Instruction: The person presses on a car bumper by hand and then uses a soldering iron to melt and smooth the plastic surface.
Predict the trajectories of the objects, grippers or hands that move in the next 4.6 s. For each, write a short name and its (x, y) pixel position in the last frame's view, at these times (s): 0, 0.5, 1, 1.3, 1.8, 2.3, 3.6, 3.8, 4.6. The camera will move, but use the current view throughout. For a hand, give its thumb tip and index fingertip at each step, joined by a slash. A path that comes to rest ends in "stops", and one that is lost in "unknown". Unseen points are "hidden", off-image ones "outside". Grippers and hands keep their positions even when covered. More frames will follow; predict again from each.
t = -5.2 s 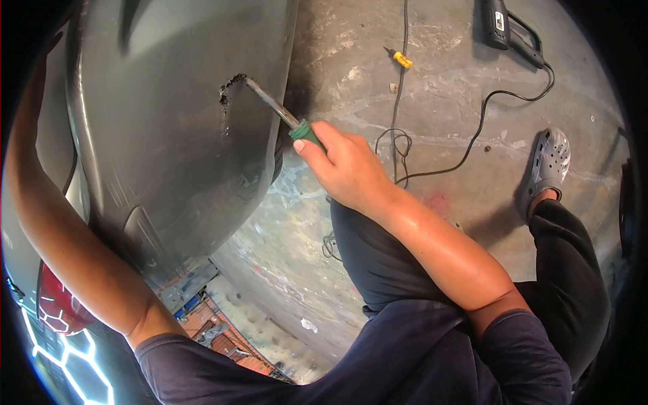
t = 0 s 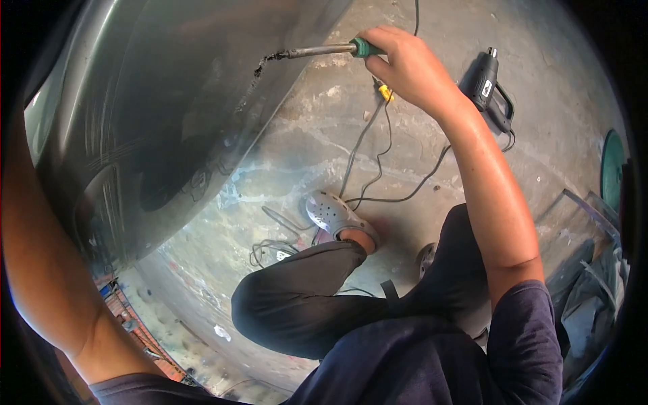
green-handled soldering iron: hidden (365, 52) (326, 107) (298, 151) (303, 148) (296, 145) (298, 142) stops

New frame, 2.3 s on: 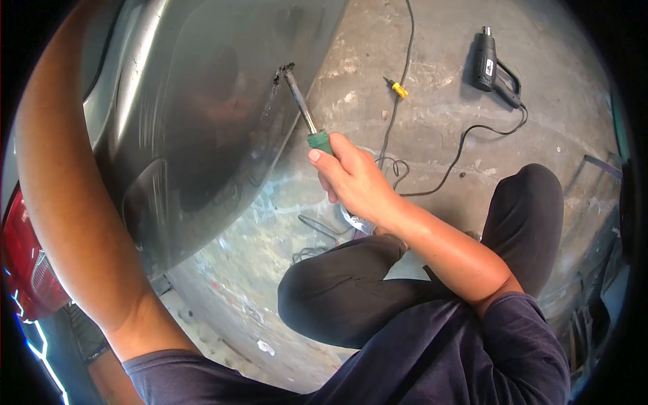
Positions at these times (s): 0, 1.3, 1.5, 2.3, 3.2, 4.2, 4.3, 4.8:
green-handled soldering iron: (319, 140) (320, 137) (319, 137) (321, 136) (328, 131) (327, 135) (330, 135) (331, 131)
right hand: (312, 152)/(324, 164) (314, 154)/(332, 158) (313, 153)/(332, 157) (314, 151)/(333, 153) (322, 147)/(342, 145) (318, 147)/(328, 154) (320, 147)/(332, 153) (324, 146)/(337, 153)

